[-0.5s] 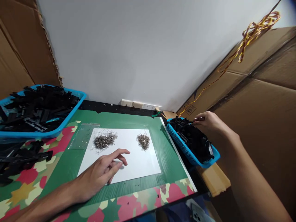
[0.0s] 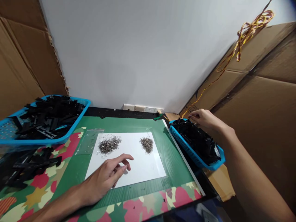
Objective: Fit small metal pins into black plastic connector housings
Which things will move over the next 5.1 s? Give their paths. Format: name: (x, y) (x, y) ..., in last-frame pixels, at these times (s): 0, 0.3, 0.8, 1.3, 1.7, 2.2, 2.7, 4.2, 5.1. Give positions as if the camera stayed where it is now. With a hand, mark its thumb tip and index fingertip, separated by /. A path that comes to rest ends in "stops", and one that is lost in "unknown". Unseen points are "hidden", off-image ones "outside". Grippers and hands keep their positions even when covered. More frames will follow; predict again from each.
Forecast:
black plastic connector housing: hidden hidden hidden hidden hidden (112, 141) (125, 151) (119, 145) (119, 150)
thin metal pin: hidden hidden hidden hidden hidden hidden (138, 144) (131, 143) (129, 147)
left hand: (128, 166)/(133, 160) (119, 154)/(124, 155) (62, 114)/(63, 113) (78, 118)/(74, 115) (68, 109)/(66, 109) (114, 135)/(112, 134) (126, 148)/(122, 138) (120, 141)/(115, 140) (127, 153)/(129, 147)
right hand: (192, 114)/(191, 116) (161, 120)/(159, 121) (149, 134)/(147, 135) (151, 133)/(148, 133) (147, 140)/(144, 142) (142, 148)/(141, 152) (141, 145)/(139, 147) (130, 145)/(130, 145) (129, 147)/(131, 148)

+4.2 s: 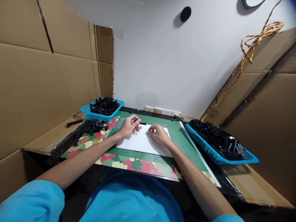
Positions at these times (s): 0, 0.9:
left hand: (142, 119)/(139, 121) (146, 127)/(148, 128)
right hand: (148, 131)/(148, 132) (148, 126)/(149, 127)

